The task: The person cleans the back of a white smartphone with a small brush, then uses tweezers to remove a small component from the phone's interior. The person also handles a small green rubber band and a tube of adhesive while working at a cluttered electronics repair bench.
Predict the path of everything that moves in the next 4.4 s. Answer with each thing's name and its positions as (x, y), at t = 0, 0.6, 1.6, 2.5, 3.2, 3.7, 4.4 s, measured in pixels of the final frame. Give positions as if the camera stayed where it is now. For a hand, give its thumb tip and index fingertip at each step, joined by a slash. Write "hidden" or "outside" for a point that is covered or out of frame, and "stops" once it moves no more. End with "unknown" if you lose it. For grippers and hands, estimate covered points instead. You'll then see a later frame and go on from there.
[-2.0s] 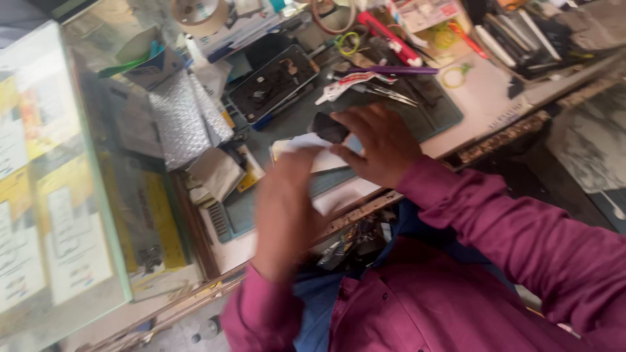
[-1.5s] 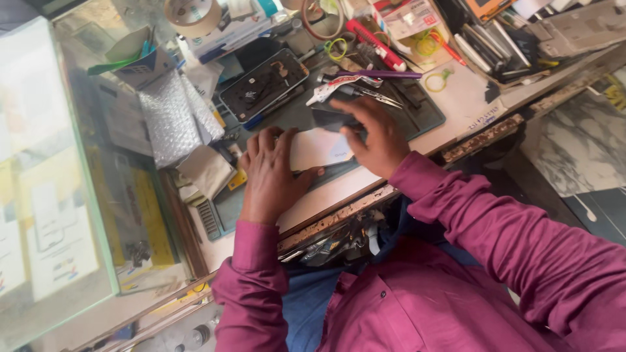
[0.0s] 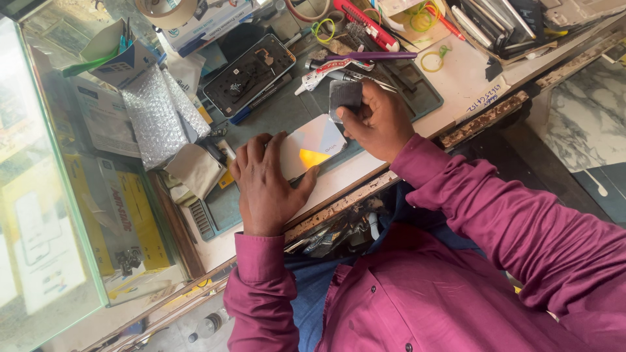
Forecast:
white-backed smartphone: (301, 151) (300, 150) (309, 146) (302, 124) (301, 134) (298, 141) (298, 144)
left hand: (314, 171)/(282, 133) (314, 170)/(281, 133) (320, 164)/(287, 140) (272, 145)/(252, 125) (268, 149)/(254, 128) (262, 149)/(244, 124) (262, 150)/(251, 136)
right hand: (340, 113)/(342, 98) (339, 113)/(343, 103) (337, 159)/(319, 120) (350, 119)/(340, 80) (346, 126)/(340, 90) (342, 134)/(334, 99) (336, 144)/(333, 107)

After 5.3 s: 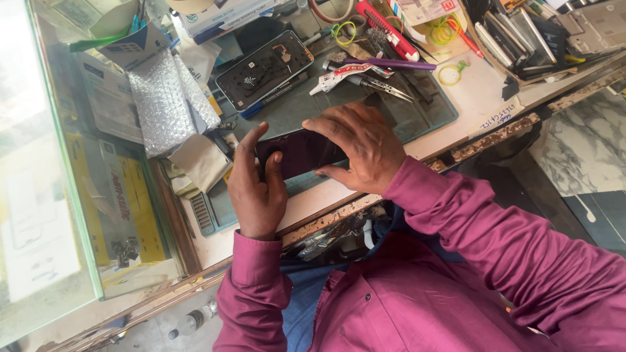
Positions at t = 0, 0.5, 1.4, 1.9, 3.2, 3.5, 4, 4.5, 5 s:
left hand: (276, 152)/(262, 126) (289, 154)/(258, 124) stops

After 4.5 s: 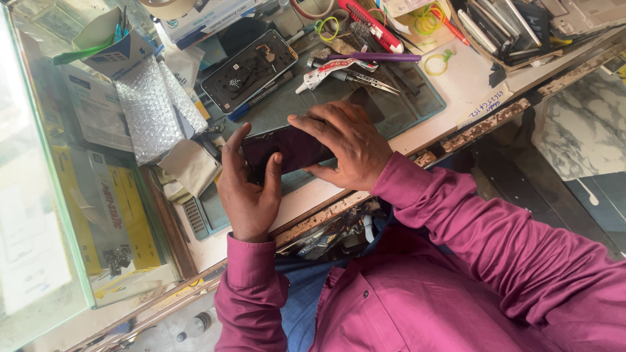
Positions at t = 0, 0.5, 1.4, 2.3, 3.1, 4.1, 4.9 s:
white-backed smartphone: (292, 150) (292, 150) (296, 146) (299, 142) (296, 144) (300, 142) (304, 139)
looped lime-green rubber band: (327, 28) (327, 28) (327, 28) (345, 15) hidden hidden hidden
left hand: (278, 154)/(244, 125) (277, 154)/(244, 126) (273, 150)/(249, 132) (276, 147)/(251, 129) (273, 148)/(248, 129) (277, 148)/(251, 130) (281, 145)/(256, 128)
right hand: (309, 170)/(292, 116) (308, 171)/(292, 119) (308, 149)/(303, 88) (350, 14)/(334, 2) (461, 20)/(439, 10) (447, 22)/(426, 17) (311, 28)/(311, 31)

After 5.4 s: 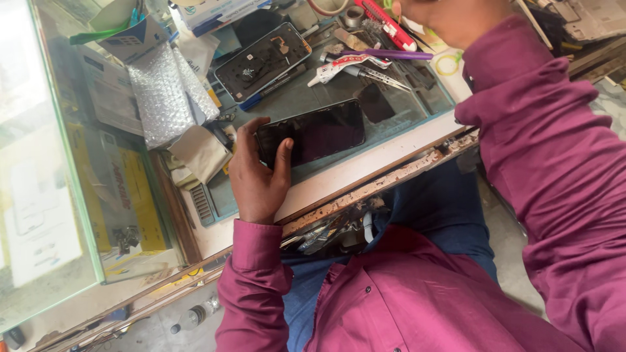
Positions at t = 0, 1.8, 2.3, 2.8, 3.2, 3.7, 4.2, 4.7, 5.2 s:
small knotted green rubber band: (458, 57) (458, 57) (458, 57) (458, 57) (458, 57) (458, 57) (429, 73) (399, 89) (353, 133)
left hand: (289, 139)/(265, 121) (290, 140)/(267, 123) (292, 141)/(268, 123) (293, 143)/(269, 124) (293, 142)/(269, 124) (294, 142)/(269, 124) (294, 141)/(269, 124) (288, 140)/(267, 135) (290, 142)/(270, 145)
right hand: (394, 6)/(397, 4) (441, 42)/(445, 27) unknown

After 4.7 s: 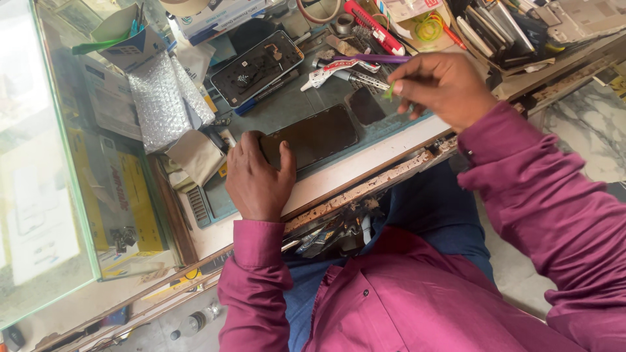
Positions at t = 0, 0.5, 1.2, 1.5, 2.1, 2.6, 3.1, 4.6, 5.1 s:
small knotted green rubber band: (389, 92) (346, 136) (317, 160) (319, 160) (320, 157) (322, 159) (327, 160) (330, 170) (326, 186)
left hand: (283, 143)/(262, 138) (284, 145)/(265, 148) (324, 172)/(313, 157) (316, 168)/(308, 162) (312, 165)/(310, 156) (312, 166)/(311, 158) (313, 168)/(311, 163) (316, 188)/(306, 167) (318, 189)/(312, 175)
right hand: (393, 86)/(387, 79) (356, 137)/(354, 132) (326, 163)/(324, 158) (329, 161)/(328, 154) (333, 159)/(329, 147) (321, 177)/(315, 151) (324, 168)/(322, 160) (327, 178)/(323, 169) (330, 186)/(320, 178)

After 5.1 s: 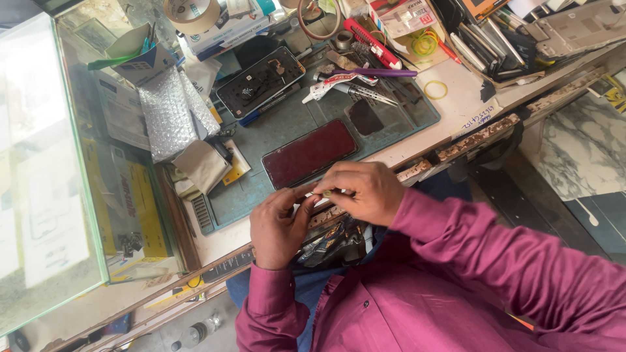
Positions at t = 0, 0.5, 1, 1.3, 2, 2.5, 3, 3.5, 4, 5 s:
small knotted green rubber band: (326, 194) (451, 77) stops
yellow rubber band: (435, 90) (435, 90) (435, 90) (400, 107) (321, 193) (306, 191) (297, 201) (306, 198) (297, 203) (310, 209)
left hand: (318, 197)/(313, 184) (325, 199)/(318, 187) (325, 201)/(319, 189) (324, 200)/(319, 189) (313, 203)/(313, 199) (306, 206)/(305, 192) (289, 207)/(291, 202) (301, 207)/(301, 202) (295, 208)/(300, 207) (310, 217)/(311, 211)
right hand: (330, 194)/(320, 187) (468, 64)/(466, 50) (444, 100)/(447, 95) (402, 117)/(405, 111) (330, 205)/(328, 196) (318, 202)/(315, 181) (313, 216)/(305, 183) (315, 210)/(306, 186) (316, 214)/(305, 190) (318, 209)/(314, 202)

